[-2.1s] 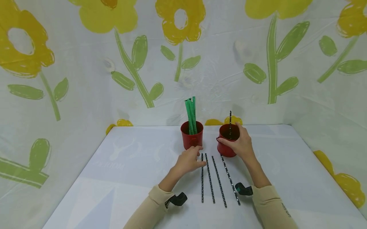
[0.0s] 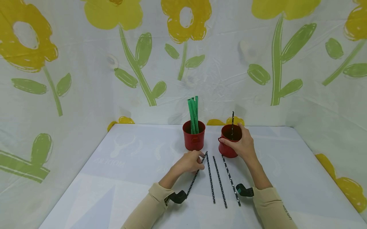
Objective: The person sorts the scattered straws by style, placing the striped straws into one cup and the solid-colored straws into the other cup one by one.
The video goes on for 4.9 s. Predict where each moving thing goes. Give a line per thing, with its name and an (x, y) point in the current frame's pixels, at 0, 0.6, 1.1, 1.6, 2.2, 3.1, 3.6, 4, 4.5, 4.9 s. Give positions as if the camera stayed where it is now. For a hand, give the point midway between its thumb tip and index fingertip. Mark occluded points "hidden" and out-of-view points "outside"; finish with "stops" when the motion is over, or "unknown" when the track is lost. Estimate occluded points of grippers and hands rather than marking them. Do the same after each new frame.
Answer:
black patterned straw: (197, 174) (199, 171) (203, 166) (205, 163) (214, 146) (227, 112) (227, 118) (235, 128) (235, 128) hidden
left hand: (204, 164) (205, 159) (207, 154) (209, 150) (213, 132) (225, 99) (226, 104) (227, 107) (225, 113) (219, 126)

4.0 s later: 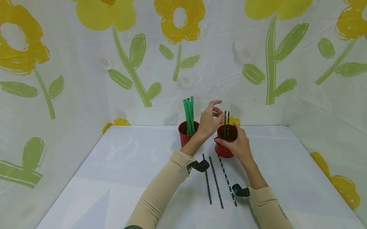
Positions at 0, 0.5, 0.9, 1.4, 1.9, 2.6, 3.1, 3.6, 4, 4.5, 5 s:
black patterned straw: (207, 179) (207, 179) (207, 179) (207, 179) (207, 179) (207, 179) (206, 180) (200, 180) (199, 179) stops
left hand: (222, 107) (220, 114) (215, 126) (207, 138) (206, 147) (207, 160) (205, 167) (203, 168) (202, 166) (203, 165) (205, 163)

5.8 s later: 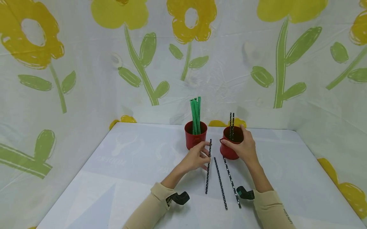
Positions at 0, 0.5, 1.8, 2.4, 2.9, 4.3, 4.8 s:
black patterned straw: (209, 167) (209, 163) (225, 114) (231, 118) (231, 128) hidden hidden
left hand: (211, 153) (210, 150) (225, 104) (231, 108) (229, 112) (220, 140) (219, 153)

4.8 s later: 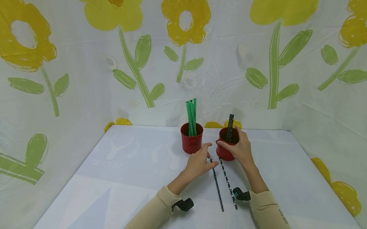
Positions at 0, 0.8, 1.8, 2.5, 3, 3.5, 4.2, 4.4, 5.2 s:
black patterned straw: (217, 185) (217, 185) (206, 186) (205, 184) (205, 181) (207, 177) (208, 173) (208, 172) (209, 167)
left hand: (215, 154) (216, 170) (212, 171) (212, 169) (212, 165) (213, 163) (214, 163) (214, 161) (212, 154)

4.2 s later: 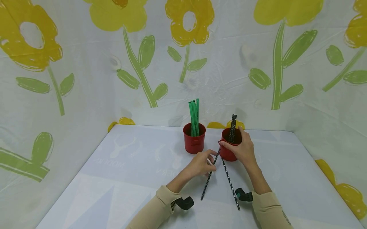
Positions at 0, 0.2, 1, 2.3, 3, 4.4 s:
black patterned straw: (210, 174) (210, 172) (211, 167) (217, 155) (221, 136) (227, 121)
left hand: (216, 163) (216, 162) (215, 155) (220, 144) (222, 125) (228, 111)

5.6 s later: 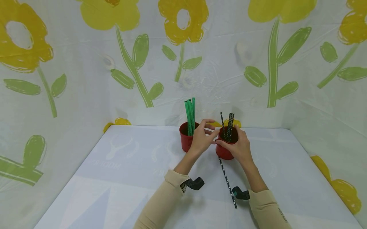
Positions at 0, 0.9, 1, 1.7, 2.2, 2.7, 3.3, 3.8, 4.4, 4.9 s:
black straw with white markings: (228, 183) (228, 183) (228, 183) (228, 183) (228, 183) (227, 184) (226, 184) (223, 185) (220, 184) (219, 183)
left hand: (216, 126) (219, 146) (220, 147) (226, 160) (230, 166) (228, 169) (226, 170) stops

